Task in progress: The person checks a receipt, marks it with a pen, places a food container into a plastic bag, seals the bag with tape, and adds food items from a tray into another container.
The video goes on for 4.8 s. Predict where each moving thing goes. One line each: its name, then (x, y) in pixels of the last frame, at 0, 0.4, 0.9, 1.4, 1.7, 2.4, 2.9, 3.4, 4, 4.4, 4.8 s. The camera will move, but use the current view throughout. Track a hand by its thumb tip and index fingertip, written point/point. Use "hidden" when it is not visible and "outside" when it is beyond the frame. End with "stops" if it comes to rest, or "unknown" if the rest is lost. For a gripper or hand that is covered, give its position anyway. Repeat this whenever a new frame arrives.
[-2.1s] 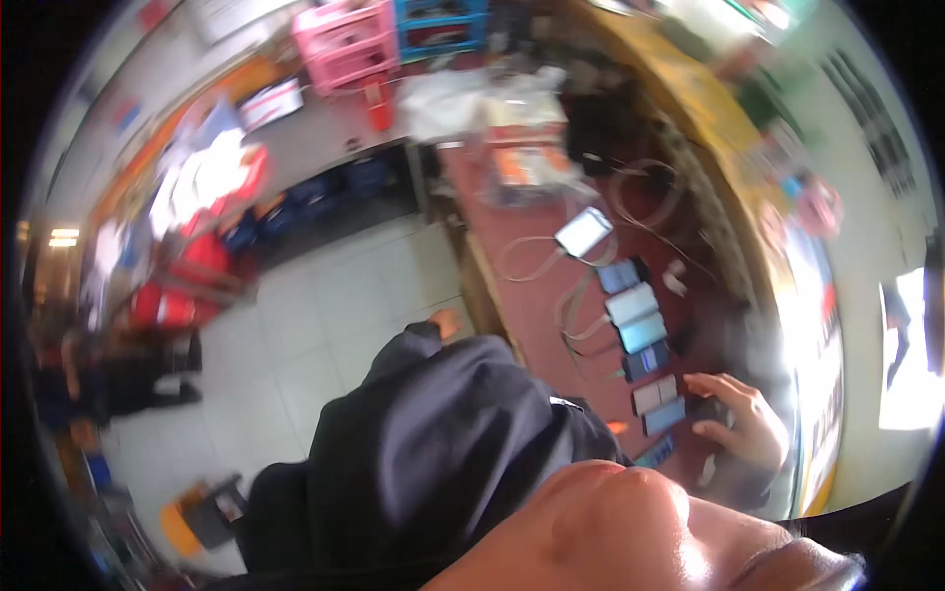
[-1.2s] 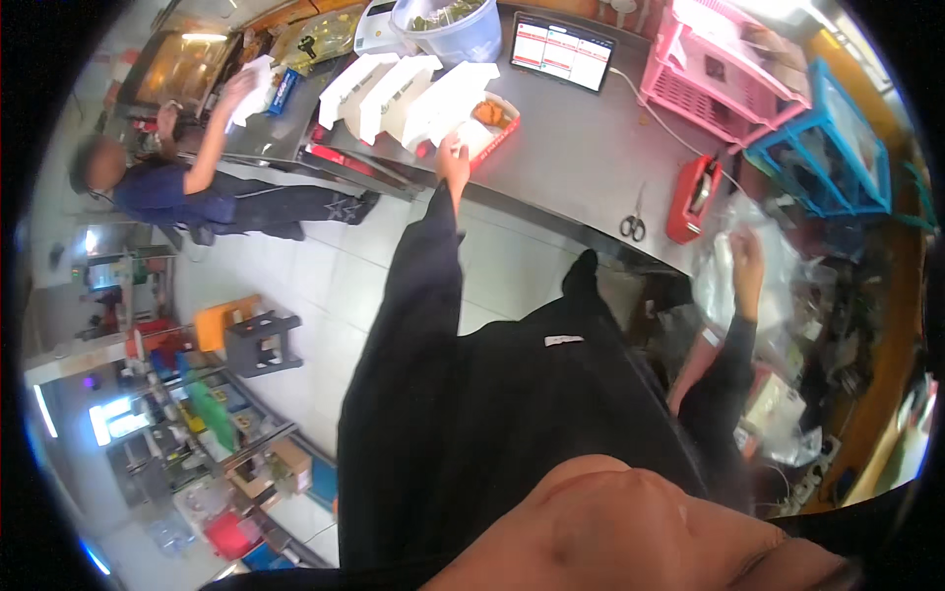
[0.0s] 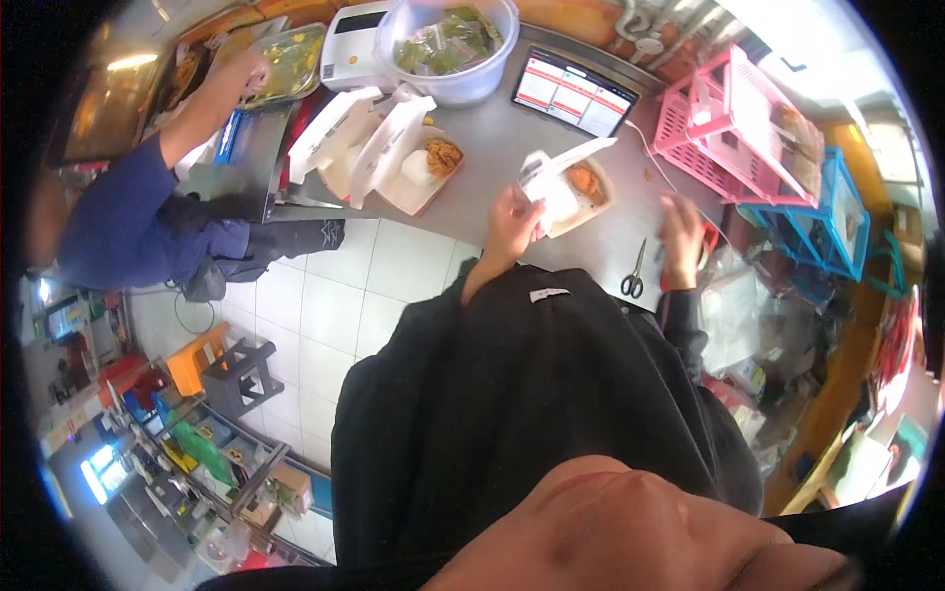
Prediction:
red and white food box: (570, 189) (533, 203) hidden hidden hidden hidden hidden (560, 185) (558, 193) (560, 221) (554, 226)
printed order receipt: (537, 177) (617, 179) (645, 208) (654, 255) (654, 263) (664, 236) (682, 223) (633, 183) (640, 214) (643, 232) (645, 245)
black pen: hidden hidden (726, 297) (737, 327) (722, 335) (760, 281) (718, 236) (713, 226) stops
left hand: (547, 207)/(542, 200) (617, 162)/(639, 139) (629, 182)/(674, 122) (623, 227)/(688, 149) (621, 233)/(682, 153) (633, 201)/(690, 134) (667, 185)/(715, 133) (627, 199)/(618, 154) (545, 213)/(522, 184) (522, 197)/(525, 207) (530, 219)/(524, 224)
right hand: (668, 209)/(663, 199) (616, 234)/(608, 208) (759, 270)/(690, 247) (700, 323)/(705, 299) (669, 310)/(682, 299) (742, 260)/(742, 257) (704, 229)/(708, 229) (632, 193)/(623, 183) (575, 178)/(592, 150) (604, 202)/(600, 206) (588, 227)/(589, 226)

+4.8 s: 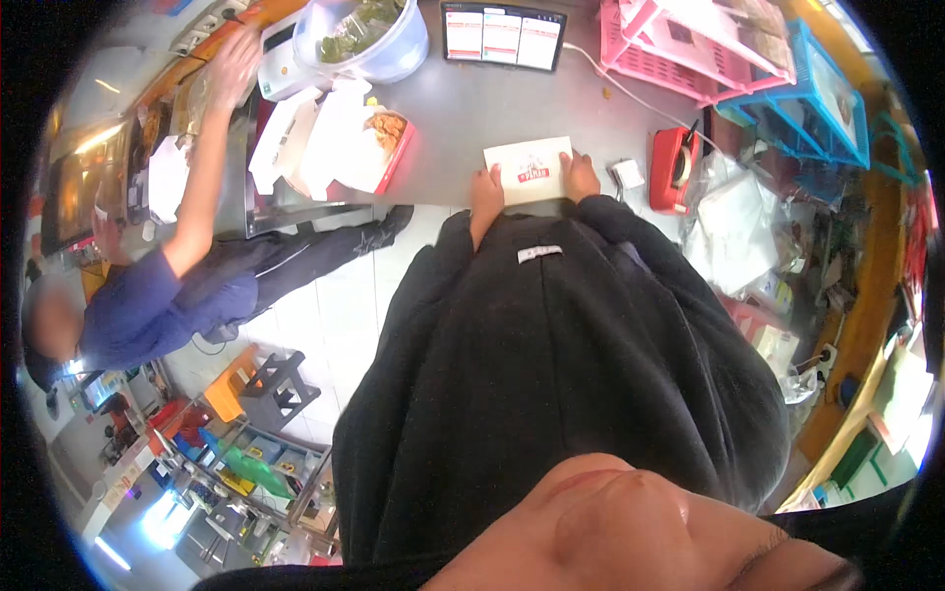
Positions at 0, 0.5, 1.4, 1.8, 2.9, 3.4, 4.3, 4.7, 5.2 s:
red and white food box: (529, 170) (527, 166) (554, 170) (559, 164) (585, 132) (571, 146) (552, 161) stops
printed order receipt: (626, 174) (626, 174) (626, 174) (626, 174) hidden (636, 162) (538, 158) stops
left hand: (498, 167)/(496, 174) (519, 197)/(531, 151) (534, 196)/(543, 140) (537, 192)/(545, 135) (571, 124)/(585, 128) (572, 163)/(551, 122) (550, 181)/(541, 152) (552, 180)/(543, 149) (554, 187)/(542, 140)
right hand: (561, 162)/(564, 162) (555, 195)/(532, 140) (645, 161)/(649, 150) (677, 208)/(676, 217) (620, 137)/(611, 138) (630, 144)/(629, 127) (683, 148)/(685, 144) (686, 212)/(685, 220) (603, 197)/(603, 198)

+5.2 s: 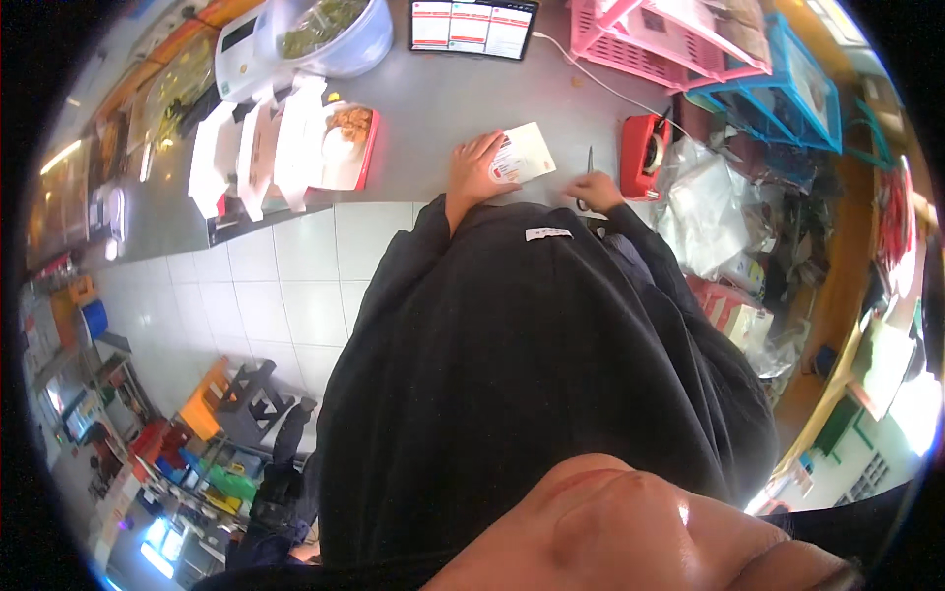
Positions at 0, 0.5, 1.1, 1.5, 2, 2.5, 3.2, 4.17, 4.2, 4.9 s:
red and white food box: (518, 155) (528, 147) (523, 146) (517, 145) (539, 148) (529, 150) stops
printed order receipt: (506, 158) (518, 152) (513, 145) (512, 144) (533, 148) stops
clear plastic bag: hidden hidden (697, 195) (694, 196) (707, 205) (761, 162) (676, 118) (549, 82) (558, 84) (655, 151)
left hand: (517, 184)/(504, 136) (526, 179)/(518, 129) (508, 158)/(488, 127) (506, 167)/(485, 146) (521, 151)/(514, 131) (685, 184)/(688, 170) (600, 77)/(599, 65) (456, 61)/(472, 51) (496, 61)/(516, 53) (582, 111)/(576, 74)
right hand: (567, 192)/(566, 192) (554, 154)/(578, 143) (695, 215)/(696, 216) (690, 224)/(693, 225) (740, 218)/(737, 217) (794, 202)/(788, 186) (782, 116)/(788, 112) (618, 98)/(626, 73) (604, 99)/(612, 66) (716, 212)/(711, 197)

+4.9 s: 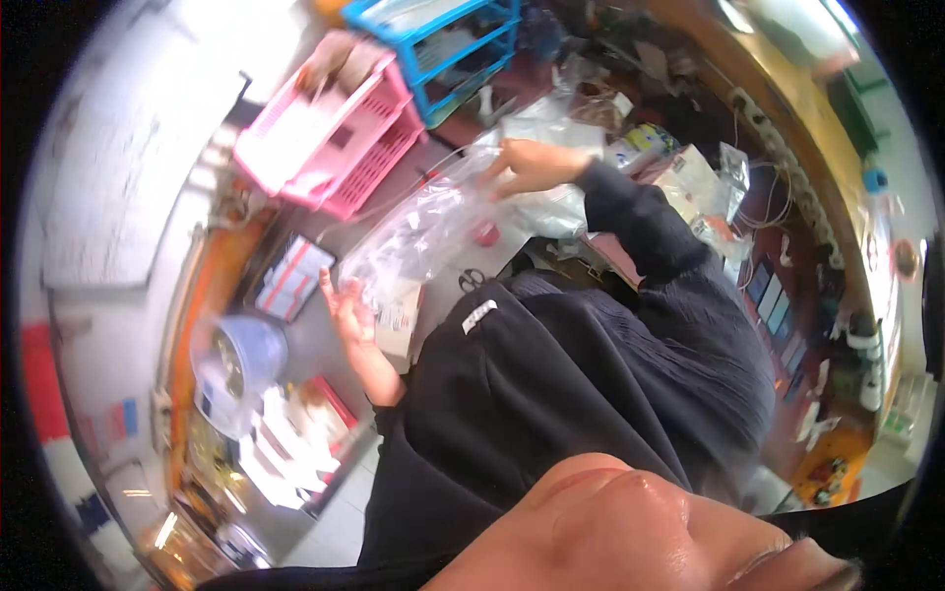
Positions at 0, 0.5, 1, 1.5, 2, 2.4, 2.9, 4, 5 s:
red and white food box: (396, 321) (396, 321) (396, 321) (396, 321) (396, 321) (396, 321) (397, 313) (379, 337) (355, 347)
printed order receipt: (393, 313) (393, 313) (393, 313) (393, 313) (393, 313) (393, 313) hidden (377, 332) (342, 343)
clear plastic bag: (421, 229) (463, 207) (468, 239) (472, 231) (488, 197) (381, 297) (323, 372) (367, 330) (371, 329)
small clear plastic packet: hidden hidden hidden (658, 79) (501, 65) (377, 266) hidden hidden hidden
left hand: (356, 285)/(334, 264) (436, 259)/(411, 230) (450, 288)/(414, 261) (440, 268)/(417, 243) (456, 246)/(415, 208) (386, 354)/(335, 338) (374, 407)/(310, 406) (355, 393)/(329, 365) (523, 327)/(487, 270)
right hand: (503, 193)/(492, 185) (587, 72)/(588, 73) (636, 85)/(643, 86) (665, 79)/(675, 82) (530, 78)/(511, 85) (396, 273)/(387, 275) (418, 319)/(373, 316) (403, 322)/(353, 321) (360, 338)/(349, 312)

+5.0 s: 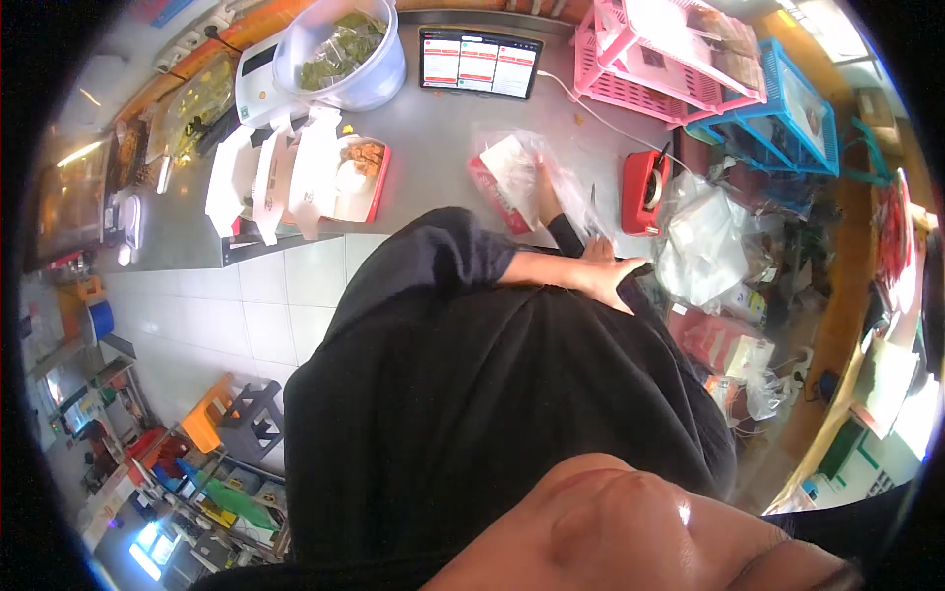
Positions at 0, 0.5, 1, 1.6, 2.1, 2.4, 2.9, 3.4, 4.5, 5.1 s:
red and white food box: (508, 180) (523, 183) (660, 259) (717, 180) (609, 187) (534, 188) (536, 183) (526, 187) (554, 190) (559, 186)
printed order receipt: (509, 165) (547, 174) (693, 278) (641, 209) (616, 180) hidden hidden hidden hidden hidden
clear plastic bag: (529, 185) (562, 185) (714, 278) (736, 235) (603, 152) (517, 181) (523, 171) (518, 172) (567, 202) (580, 204)
left hand: (623, 319)/(637, 257) (561, 176)/(542, 133) (645, 217)/(662, 171) (724, 172)/(726, 154) (586, 164)/(581, 161) (531, 194)/(521, 199) (536, 193)/(524, 199) (529, 195)/(514, 194) (558, 208)/(552, 198) (567, 214)/(568, 203)
right hand: (524, 181)/(534, 154) (644, 139)/(618, 119) (779, 214)/(721, 154) (730, 174)/(733, 134) (722, 157)/(717, 152) (725, 158)/(729, 160) (711, 142)/(717, 151) (728, 148)/(729, 149) (733, 139)/(729, 137) (574, 204)/(572, 192)

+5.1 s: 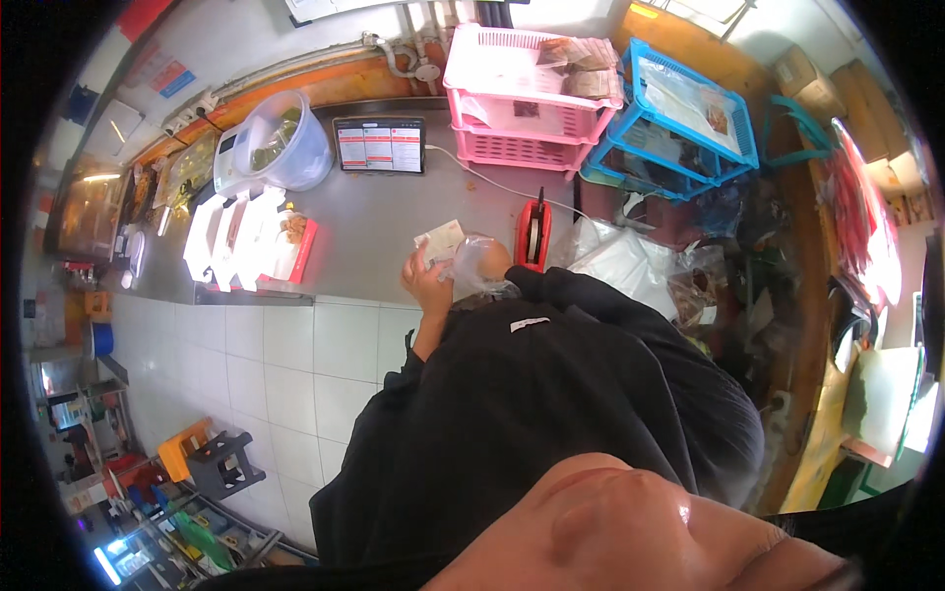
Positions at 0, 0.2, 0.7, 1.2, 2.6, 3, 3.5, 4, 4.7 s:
clear plastic bag: (467, 264) (463, 267) (439, 246) (432, 254) stops

